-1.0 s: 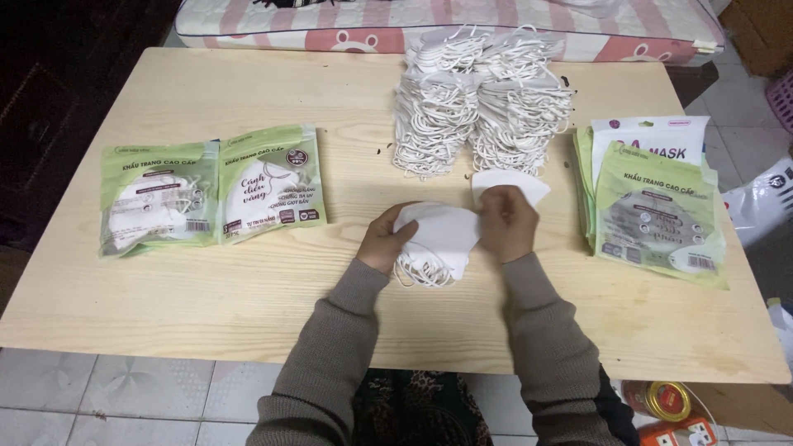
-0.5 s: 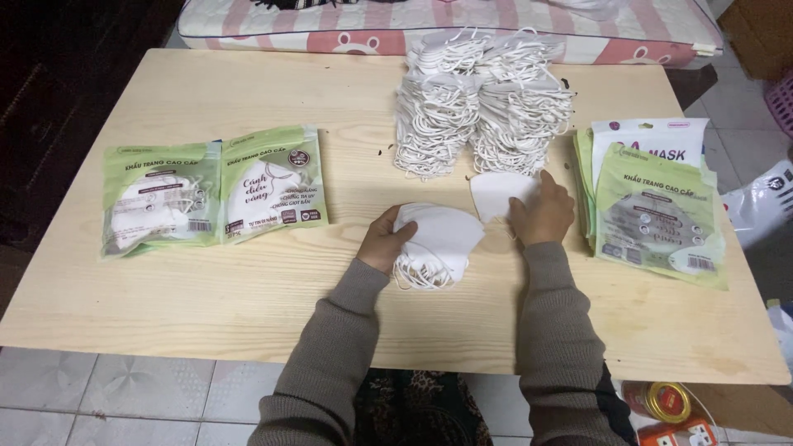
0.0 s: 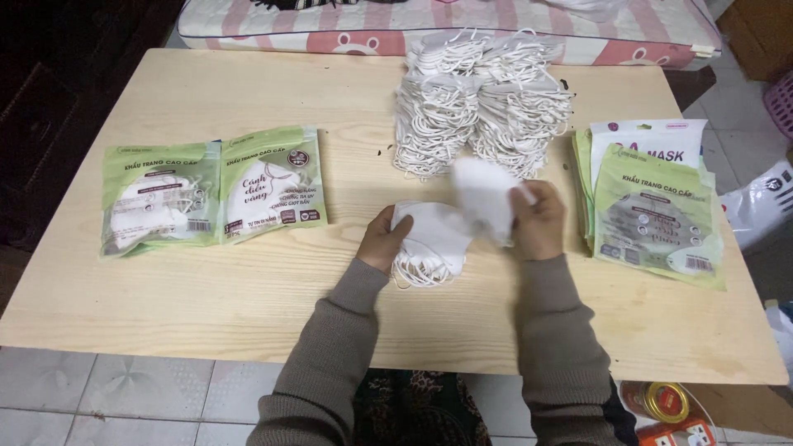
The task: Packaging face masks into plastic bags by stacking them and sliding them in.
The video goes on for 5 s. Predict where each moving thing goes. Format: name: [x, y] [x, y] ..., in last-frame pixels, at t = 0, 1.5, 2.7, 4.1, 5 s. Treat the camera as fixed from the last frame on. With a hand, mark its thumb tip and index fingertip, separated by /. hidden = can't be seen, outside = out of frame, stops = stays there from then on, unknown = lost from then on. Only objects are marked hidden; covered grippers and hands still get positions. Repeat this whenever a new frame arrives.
stack of white face masks: [431, 242] [426, 217] [414, 216] [402, 244] [400, 242]
left hand: [411, 215]/[413, 204] [380, 202]/[388, 177] [393, 212]/[391, 190] [380, 193]/[408, 207] [378, 198]/[396, 195]
right hand: [518, 186]/[525, 183] [424, 241]/[448, 199] [485, 203]/[489, 179] [422, 240]/[417, 227] [417, 243]/[421, 207]

